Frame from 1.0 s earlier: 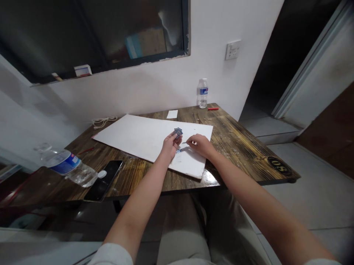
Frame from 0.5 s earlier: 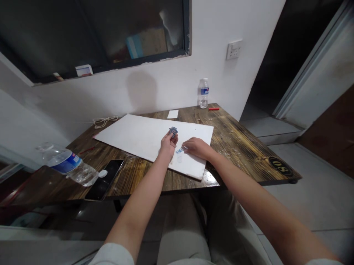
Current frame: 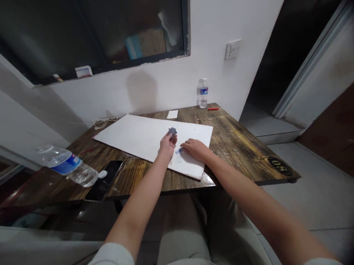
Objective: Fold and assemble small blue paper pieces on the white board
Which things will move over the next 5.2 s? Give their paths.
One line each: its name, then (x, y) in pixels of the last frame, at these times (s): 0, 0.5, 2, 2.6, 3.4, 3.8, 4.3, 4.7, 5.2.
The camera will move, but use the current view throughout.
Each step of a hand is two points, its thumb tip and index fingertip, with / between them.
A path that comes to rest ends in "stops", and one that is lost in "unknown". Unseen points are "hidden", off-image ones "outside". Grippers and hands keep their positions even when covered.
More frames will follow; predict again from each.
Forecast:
stack of blue paper pieces: (173, 132) (174, 132) (180, 134) (173, 132) (185, 135) (191, 137) (187, 136) (177, 133) (177, 132)
left hand: (173, 133)/(171, 130) (174, 134)/(173, 131) (179, 135)/(179, 132) (173, 133)/(172, 131) (184, 136)/(183, 133) (190, 139)/(191, 135) (185, 136)/(185, 132) (177, 132)/(175, 129) (176, 134)/(175, 130)
right hand: (184, 149)/(181, 148) (190, 143)/(184, 142) (184, 144)/(187, 143) (184, 148)/(185, 149) (192, 134)/(192, 138) (196, 133)/(198, 137) (191, 136)/(192, 138) (184, 141)/(190, 142) (181, 148)/(187, 142)

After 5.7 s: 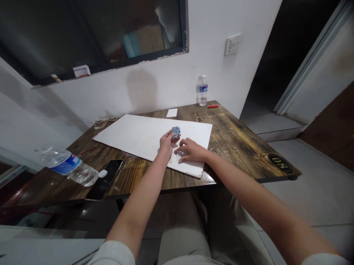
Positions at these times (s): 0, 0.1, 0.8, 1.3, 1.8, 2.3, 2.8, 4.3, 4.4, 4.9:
left hand: (175, 133)/(174, 129) (175, 133)/(174, 129) (181, 135)/(180, 131) (180, 133)/(183, 131) (173, 132)/(172, 130) (170, 133)/(169, 129) (170, 133)/(168, 129) (173, 134)/(173, 130) stops
right hand: (179, 163)/(175, 153) (179, 163)/(176, 154) (183, 140)/(184, 141) (188, 137)/(184, 136) (181, 153)/(179, 149) (181, 151)/(182, 152) (181, 152)/(183, 153) (183, 150)/(180, 149) stops

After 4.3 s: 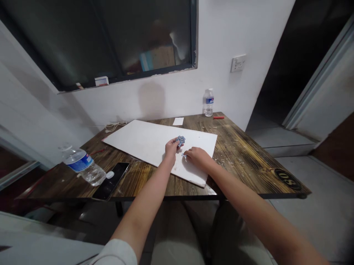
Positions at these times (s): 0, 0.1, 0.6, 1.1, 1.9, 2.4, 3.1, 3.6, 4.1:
stack of blue paper pieces: (180, 141) (180, 141) (181, 141) (181, 141) (183, 141) (188, 145) (189, 144) stops
left hand: (179, 141)/(179, 138) (179, 141)/(179, 138) (180, 141)/(179, 138) (180, 141)/(180, 138) (183, 142)/(182, 139) (189, 141)/(190, 141) (186, 147)/(188, 141) stops
right hand: (188, 157)/(185, 156) (189, 157)/(185, 156) (189, 157)/(185, 157) (190, 155)/(185, 154) (190, 153)/(188, 153) (192, 146)/(189, 146) (193, 147)/(192, 147) stops

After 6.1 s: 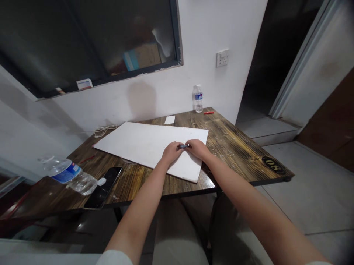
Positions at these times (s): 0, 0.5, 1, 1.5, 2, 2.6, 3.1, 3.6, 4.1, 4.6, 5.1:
stack of blue paper pieces: (183, 146) (184, 145) (186, 145) (188, 145) (185, 145) (182, 139) (177, 139) (179, 142) (177, 140) stops
small blue paper strip: hidden hidden hidden hidden hidden hidden hidden hidden (185, 139) (183, 144) (184, 149)
left hand: (183, 149)/(184, 146) (182, 148)/(183, 145) (182, 147)/(183, 142) (184, 148)/(187, 143) (182, 148)/(186, 142) (184, 142)/(186, 138) (180, 138)/(183, 141) (187, 143)/(185, 147) (182, 140)/(181, 142) (178, 139)/(176, 140) (180, 140)/(178, 142)
right hand: (186, 148)/(185, 147) (186, 147)/(187, 145) (185, 148)/(187, 145) (186, 147)/(187, 146) (186, 148)/(187, 146) (183, 141)/(184, 145) (183, 138)/(185, 139) (183, 142)/(186, 143) (186, 137)/(187, 140) (186, 140)/(188, 144) (185, 147)/(187, 147)

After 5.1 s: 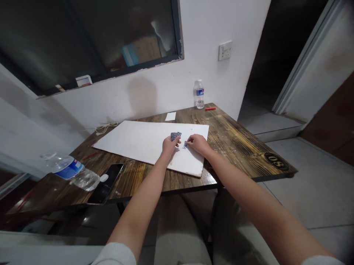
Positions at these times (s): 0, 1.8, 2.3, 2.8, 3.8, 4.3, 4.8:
stack of blue paper pieces: (175, 136) (176, 144) stops
left hand: (181, 136)/(179, 139) (231, 230)/(248, 194) (193, 192)/(227, 180) unknown
right hand: (186, 143)/(187, 143) (192, 131)/(190, 116) (207, 165)/(198, 145) outside/(157, 232) outside/(162, 249) unknown

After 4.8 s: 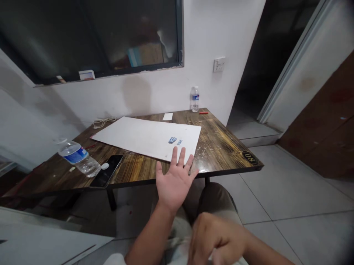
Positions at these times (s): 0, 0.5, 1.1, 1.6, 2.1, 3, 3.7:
left hand: (160, 158)/(176, 144) (161, 159)/(180, 145) (200, 178)/(183, 152) (198, 202)/(205, 188) unknown

